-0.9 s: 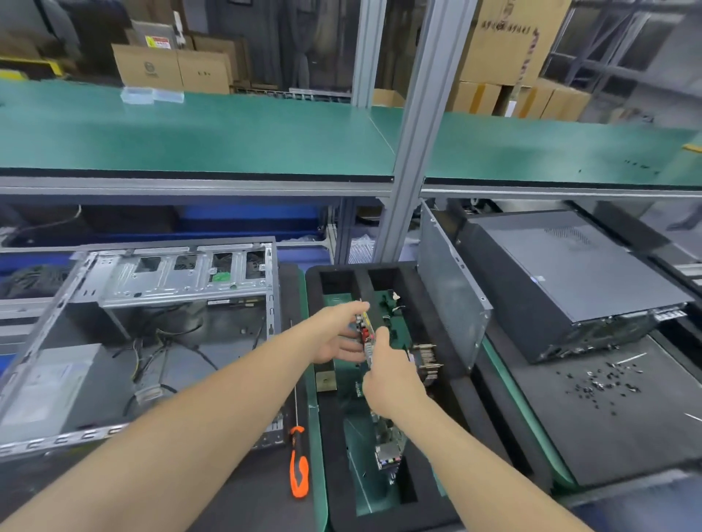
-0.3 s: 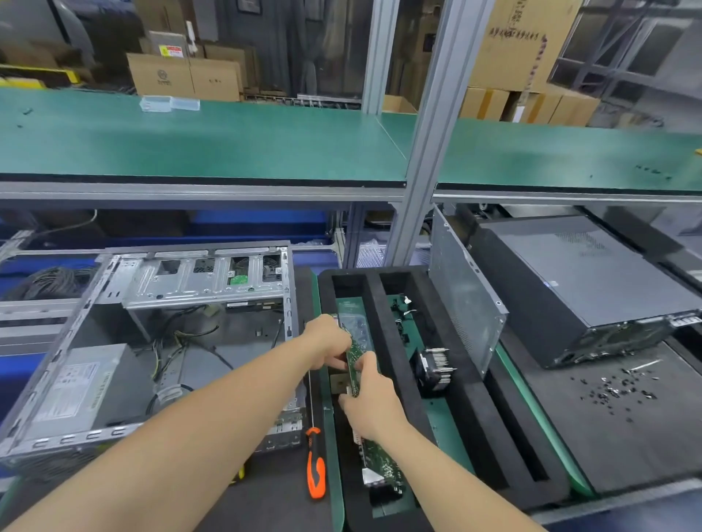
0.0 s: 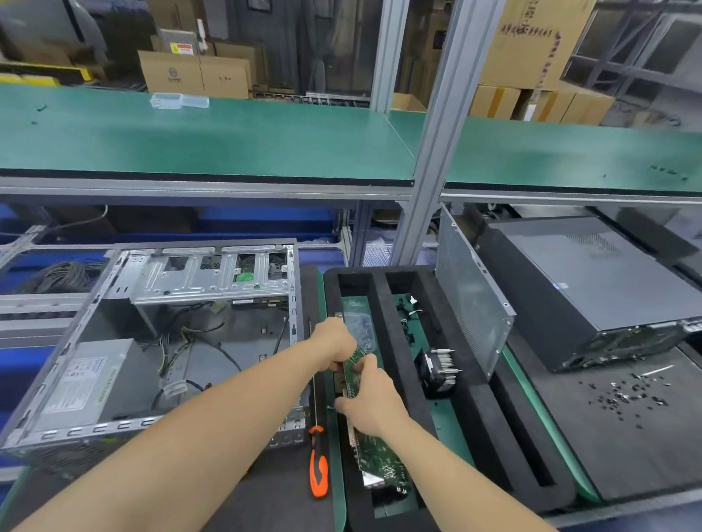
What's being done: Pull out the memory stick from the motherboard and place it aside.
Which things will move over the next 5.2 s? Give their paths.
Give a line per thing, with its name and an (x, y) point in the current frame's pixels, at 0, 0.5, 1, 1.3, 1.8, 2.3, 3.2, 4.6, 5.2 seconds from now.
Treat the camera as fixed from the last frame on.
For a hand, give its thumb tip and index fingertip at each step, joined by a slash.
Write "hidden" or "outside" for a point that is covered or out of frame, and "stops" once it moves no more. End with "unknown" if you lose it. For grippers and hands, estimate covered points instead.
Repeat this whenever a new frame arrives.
green motherboard: (371, 433) (373, 429) (351, 426) (351, 426) (351, 426) (351, 426) (351, 426) hidden hidden
long orange-handled screwdriver: (317, 442) (317, 442) (317, 442) (317, 442) (317, 442) (313, 452) (307, 472) outside outside
yellow and black screwdriver: (214, 483) (214, 483) (214, 483) (214, 483) (153, 518) (208, 483) (254, 496) outside outside
left hand: (341, 346)/(348, 348) (347, 337)/(343, 326) (264, 289)/(280, 282) (220, 324)/(222, 329) (188, 502)/(222, 487) (206, 493)/(213, 454) (210, 506)/(249, 487) outside outside
right hand: (335, 399)/(356, 369) (330, 386)/(356, 353) (300, 299)/(307, 285) (231, 317)/(230, 319) (187, 401)/(182, 409) (274, 469)/(291, 452) (286, 497)/(298, 495) outside outside

